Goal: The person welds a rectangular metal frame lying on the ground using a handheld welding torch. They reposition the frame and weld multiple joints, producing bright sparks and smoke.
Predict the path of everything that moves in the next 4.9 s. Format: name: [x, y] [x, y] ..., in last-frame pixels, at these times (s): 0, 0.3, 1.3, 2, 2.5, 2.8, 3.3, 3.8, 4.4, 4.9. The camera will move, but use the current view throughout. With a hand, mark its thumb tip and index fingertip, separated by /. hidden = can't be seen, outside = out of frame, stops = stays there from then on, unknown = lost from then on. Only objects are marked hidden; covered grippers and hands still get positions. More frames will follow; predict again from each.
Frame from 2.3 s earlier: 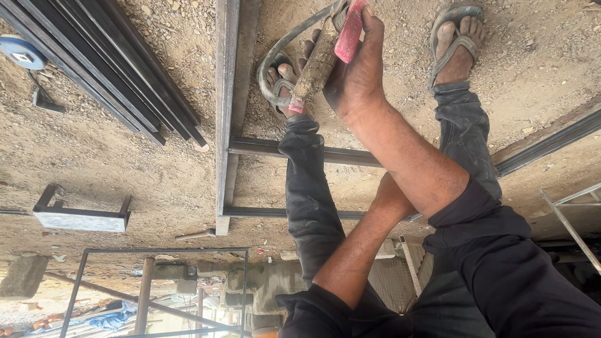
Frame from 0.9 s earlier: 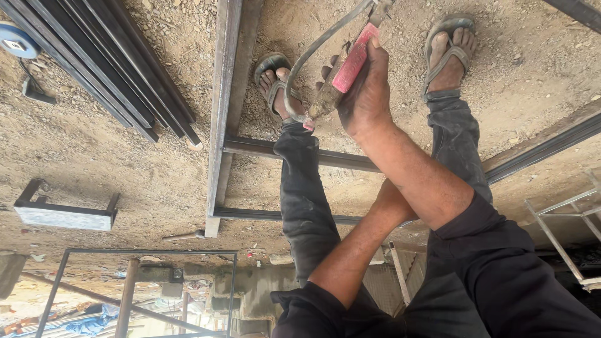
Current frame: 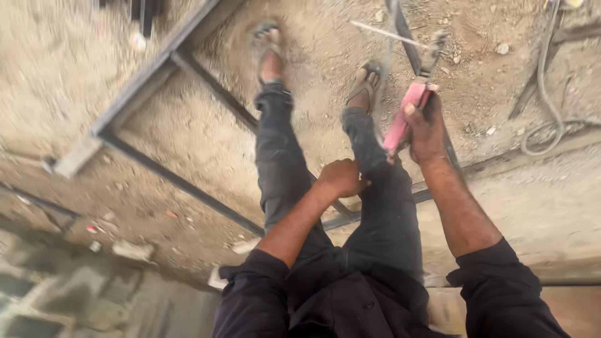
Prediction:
welding electrode holder with red lever: [416, 97] [414, 83] [234, 84] [231, 79] [234, 77] [233, 75] [241, 72] [229, 97] [225, 87] [226, 86]
left hand: [366, 185]/[352, 173] [387, 191]/[372, 175] [328, 177]/[324, 164] [331, 171]/[330, 161] [329, 172]/[328, 159] [325, 170]/[323, 158] [330, 180]/[326, 158] [330, 181]/[326, 158] [327, 177]/[325, 160] [323, 178]/[320, 160]
right hand: [407, 108]/[414, 85] [400, 98]/[418, 68] [238, 103]/[229, 64] [230, 96]/[229, 64] [232, 96]/[235, 60] [234, 93]/[230, 61] [230, 83]/[245, 48] [243, 114]/[229, 86] [238, 97]/[213, 75] [238, 93]/[216, 74]

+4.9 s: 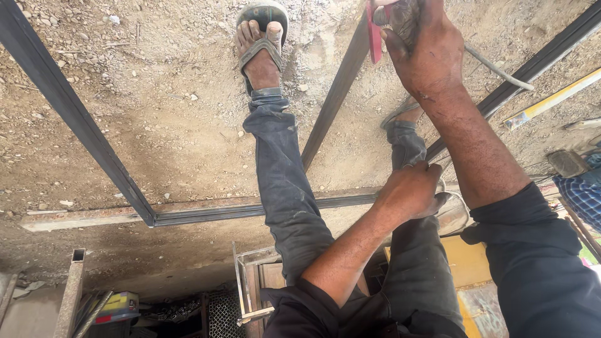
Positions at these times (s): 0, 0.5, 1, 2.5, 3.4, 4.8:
welding electrode holder with red lever: [394, 19] [392, 24] [393, 27] [418, 206] [130, 211] outside
left hand: [445, 197]/[433, 174] [444, 197]/[432, 174] [446, 199]/[434, 175] [130, 168]/[116, 158] outside [55, 245]/[56, 222]
right hand: [392, 39]/outside [389, 47]/[416, 10] [388, 55]/[416, 15] [396, 223]/[439, 206] [111, 265]/[166, 178] outside

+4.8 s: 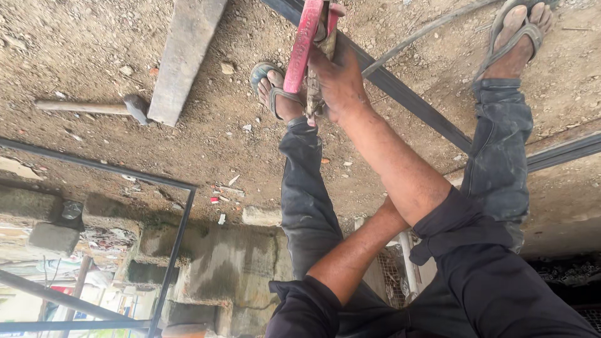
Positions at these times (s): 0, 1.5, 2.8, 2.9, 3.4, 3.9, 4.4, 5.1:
welding electrode holder with red lever: [315, 39] [305, 35] [325, 19] [326, 18] [330, 16] stops
left hand: [452, 202]/[442, 184] [455, 195]/[451, 183] [475, 194]/[467, 192] [475, 194]/[468, 189] [477, 194]/[469, 186] [471, 199]/[462, 190] [477, 194]/[468, 186] [474, 195]/[464, 189]
right hand: [307, 49]/[307, 40] [298, 58]/[318, 14] [320, 36]/outside [322, 36]/outside [327, 30]/outside [324, 30]/outside [322, 31]/outside [324, 29]/outside

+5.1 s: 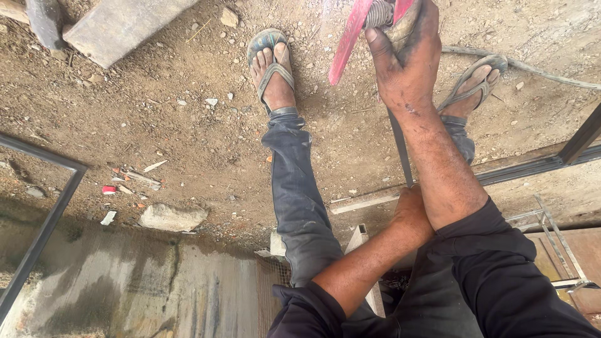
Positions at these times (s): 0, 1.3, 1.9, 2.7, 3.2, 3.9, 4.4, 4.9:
welding electrode holder with red lever: [377, 17] [375, 18] [379, 16] [417, 31] [554, 124] outside outside outside
left hand: [436, 217]/[426, 212] [434, 216]/[426, 210] [432, 216]/[425, 211] [436, 218]/[421, 203] [475, 158]/[461, 158] outside outside outside
right hand: [368, 32]/outside [364, 32]/[400, 1] [367, 31]/outside [407, 46]/[436, 14] [536, 140]/[548, 117] outside outside unknown

